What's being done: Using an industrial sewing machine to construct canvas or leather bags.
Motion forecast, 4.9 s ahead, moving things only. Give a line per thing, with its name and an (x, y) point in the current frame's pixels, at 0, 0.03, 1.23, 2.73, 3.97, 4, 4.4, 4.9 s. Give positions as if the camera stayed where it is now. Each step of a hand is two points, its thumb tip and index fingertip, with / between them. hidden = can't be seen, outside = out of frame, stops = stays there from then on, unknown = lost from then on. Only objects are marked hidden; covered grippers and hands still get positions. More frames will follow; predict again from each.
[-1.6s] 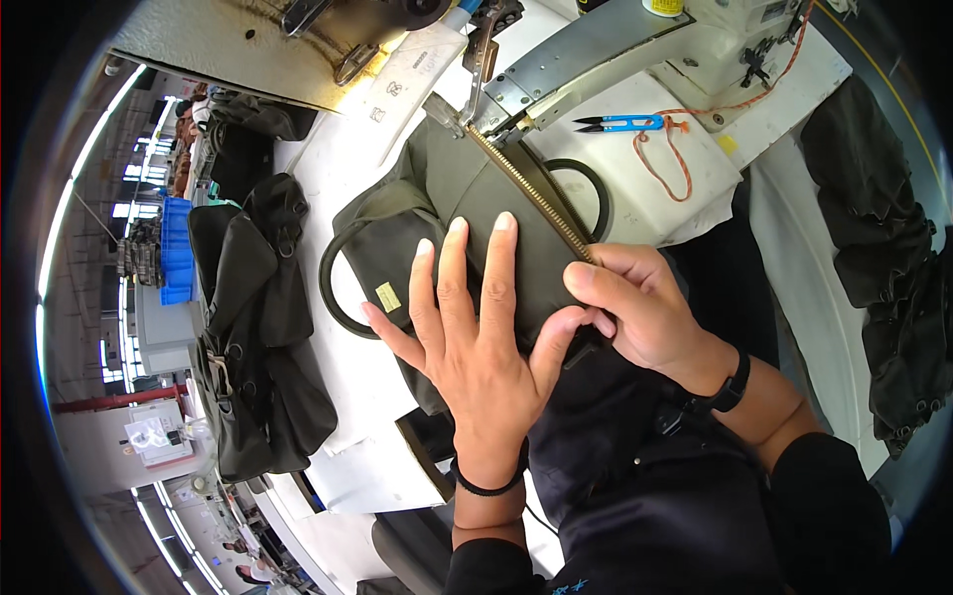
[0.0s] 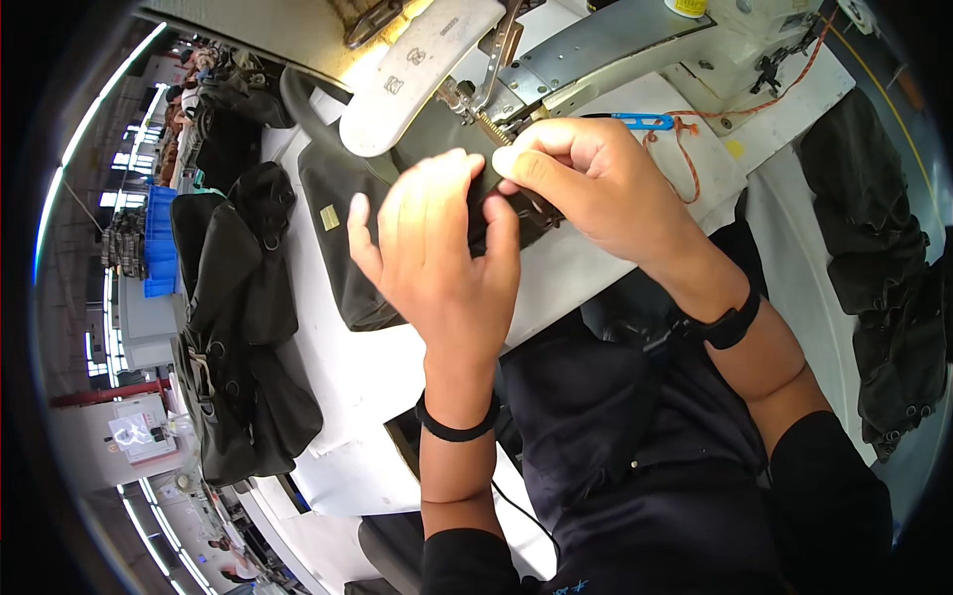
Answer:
olive canvas zipper bag: (402, 201) (402, 198) (378, 192) (402, 212) (493, 288) stops
left hand: (497, 196)/(479, 166) (490, 193)/(476, 168) (457, 143)/(454, 127) (432, 124)/(438, 83) (440, 139)/(464, 155) (443, 140)/(465, 158) (459, 139)/(482, 164) (467, 135)/(491, 159)
right hand: (507, 160)/(514, 193) (506, 160)/(512, 194) (510, 145)/(527, 181) (491, 198)/(504, 128) (547, 114)/(502, 83) (547, 113)/(501, 85) (549, 105)/(503, 88) (574, 77)/(554, 55)

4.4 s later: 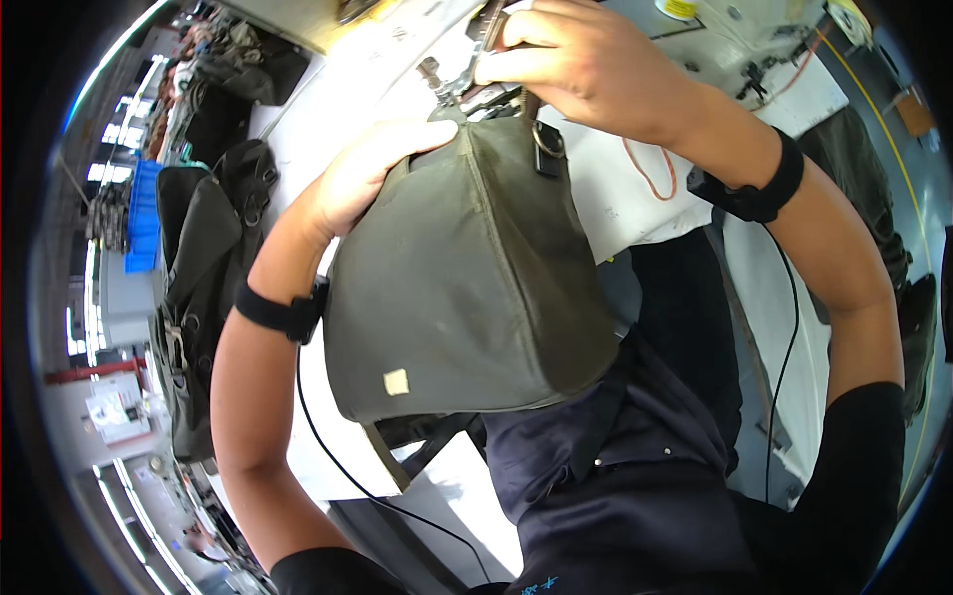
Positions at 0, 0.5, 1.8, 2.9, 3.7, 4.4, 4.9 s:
olive canvas zipper bag: (462, 275) (466, 273) (479, 265) (487, 247) (501, 230) stops
left hand: (441, 121)/(462, 147) (449, 118)/(471, 143) (457, 137)/(448, 119) (451, 119)/(452, 123) (446, 125)/(441, 102) (444, 135)/(439, 124) (455, 132)/(451, 81)
right hand: (531, 93)/(488, 74) (557, 67)/(539, 45) (512, 150)/(496, 147) (536, 55)/(502, 52) (515, 71)/(500, 71) (501, 71)/(509, 74) (501, 67)/(510, 73)

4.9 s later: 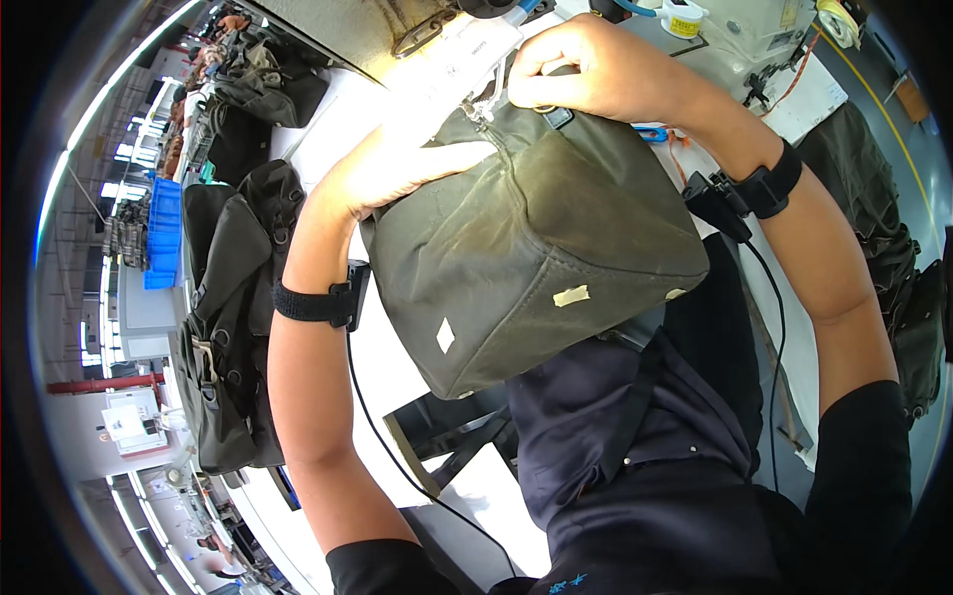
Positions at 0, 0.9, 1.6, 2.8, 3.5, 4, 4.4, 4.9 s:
olive canvas zipper bag: (529, 241) (530, 242) (532, 241) (423, 192) (426, 197) (422, 194) (420, 193) (422, 208)
left hand: (485, 155)/(477, 106) (476, 147)/(464, 129) (475, 144)/(463, 121) (520, 248)/(477, 133) (519, 187)/(479, 111) (503, 200)/(482, 148) (447, 193)/(466, 152) (495, 198)/(476, 149)
right hand: (525, 94)/(532, 98) (525, 94)/(523, 96) (524, 91)/(522, 93) (515, 216)/(525, 249) (524, 208)/(548, 249) (523, 215)/(515, 232) (482, 215)/(511, 251) (523, 211)/(521, 233)

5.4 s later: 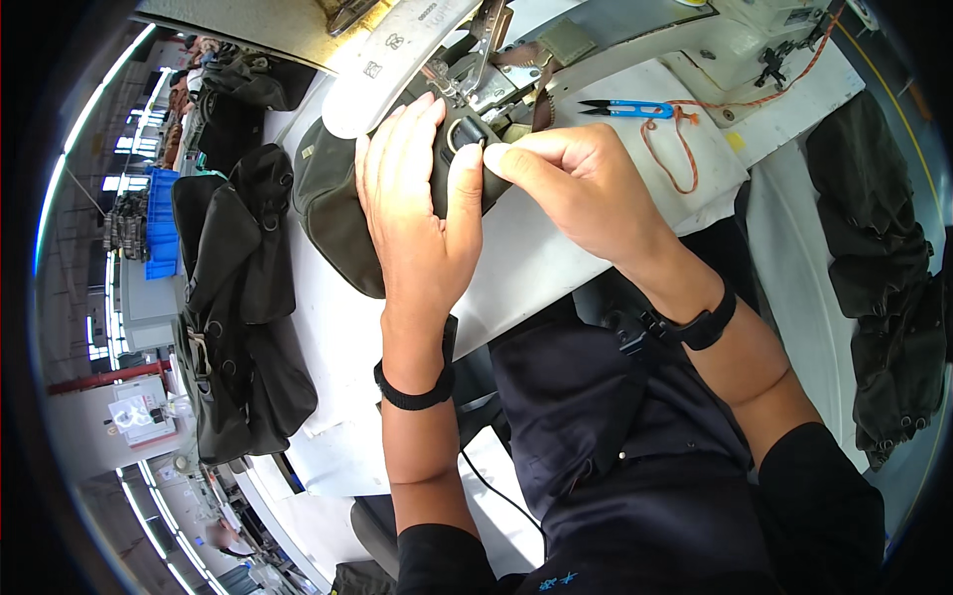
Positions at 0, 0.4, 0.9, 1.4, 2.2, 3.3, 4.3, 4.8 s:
olive canvas zipper bag: (395, 171) (393, 170) (391, 180) (411, 168) (399, 177) (400, 155) (402, 146) (401, 146)
left hand: (471, 155)/(442, 108) (459, 147)/(438, 105) (477, 138)/(445, 128) (457, 133)/(444, 137) (457, 142)/(451, 144) (432, 98)/(426, 108) (458, 179)/(465, 125) (464, 175)/(455, 117)
right hand: (503, 154)/(543, 198) (495, 148)/(545, 186) (504, 171)/(522, 158) (528, 167)/(551, 113) (513, 168)/(499, 169) (492, 116)/(509, 138) (499, 114)/(494, 140) (523, 93)/(537, 117)

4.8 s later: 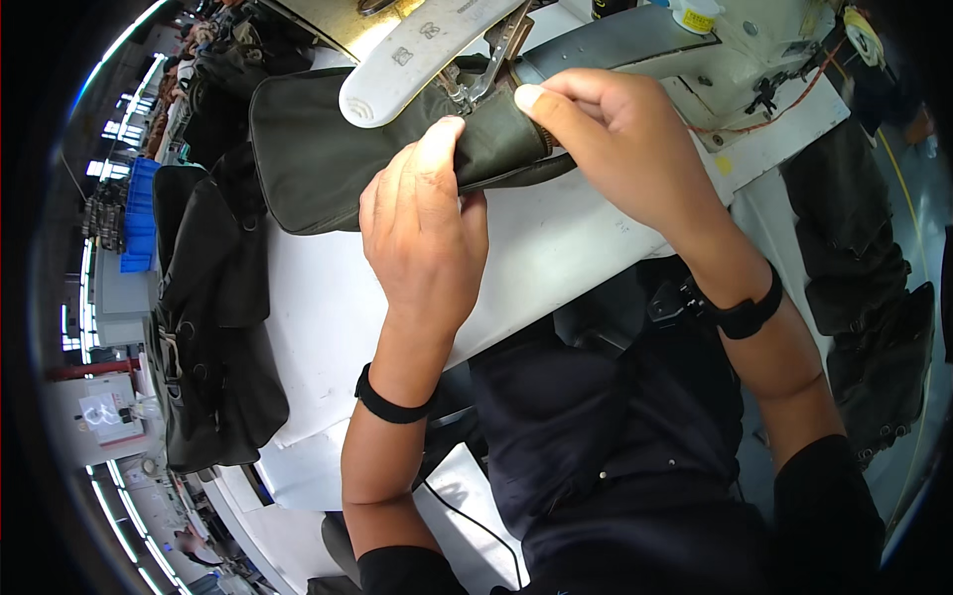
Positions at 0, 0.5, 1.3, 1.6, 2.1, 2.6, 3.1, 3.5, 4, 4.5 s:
olive canvas zipper bag: (399, 149) (398, 141) (380, 145) (381, 143) (381, 141) (399, 103) (434, 92) (431, 97) (424, 101) (415, 110)
left hand: (458, 184)/(459, 123) (446, 189)/(450, 121) (453, 183)/(454, 121) (451, 181)/(453, 120) (452, 182)/(452, 112) (497, 195)/(434, 111) (443, 165)/(451, 128) (440, 169)/(456, 127) stops
right hand: (530, 105)/(539, 130) (540, 81)/(520, 87) (510, 126)/(507, 108) (509, 124)/(506, 106) (513, 128)/(504, 103) (520, 153)/(506, 132) (493, 117)/(479, 159) (482, 141)/(489, 172) (479, 144)/(490, 176) (488, 131)/(486, 160)

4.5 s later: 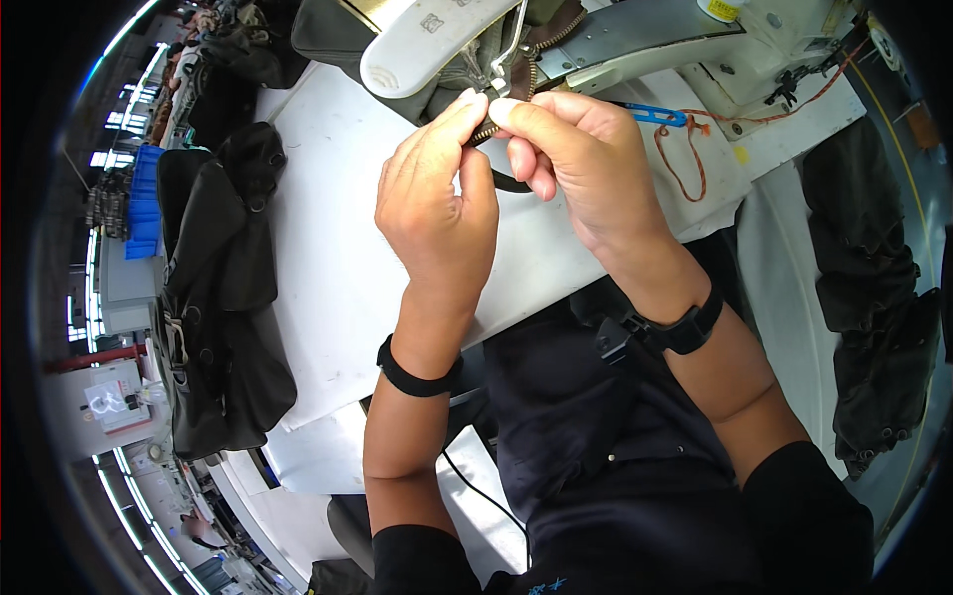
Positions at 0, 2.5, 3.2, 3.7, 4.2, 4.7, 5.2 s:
olive canvas zipper bag: (432, 86) (301, 107) (331, 236) (331, 234) (334, 241) (394, 303) (389, 316)
blue thread snips with orange cord: (652, 115) (652, 115) (628, 112) (542, 178) (545, 172) (606, 141) (621, 125)
left hand: (464, 148)/(479, 107) (349, 153)/(357, 103) (430, 266)/(462, 213) (435, 270)/(465, 218) (440, 275)/(461, 224) (494, 345)/(504, 322) (491, 338)/(482, 309)

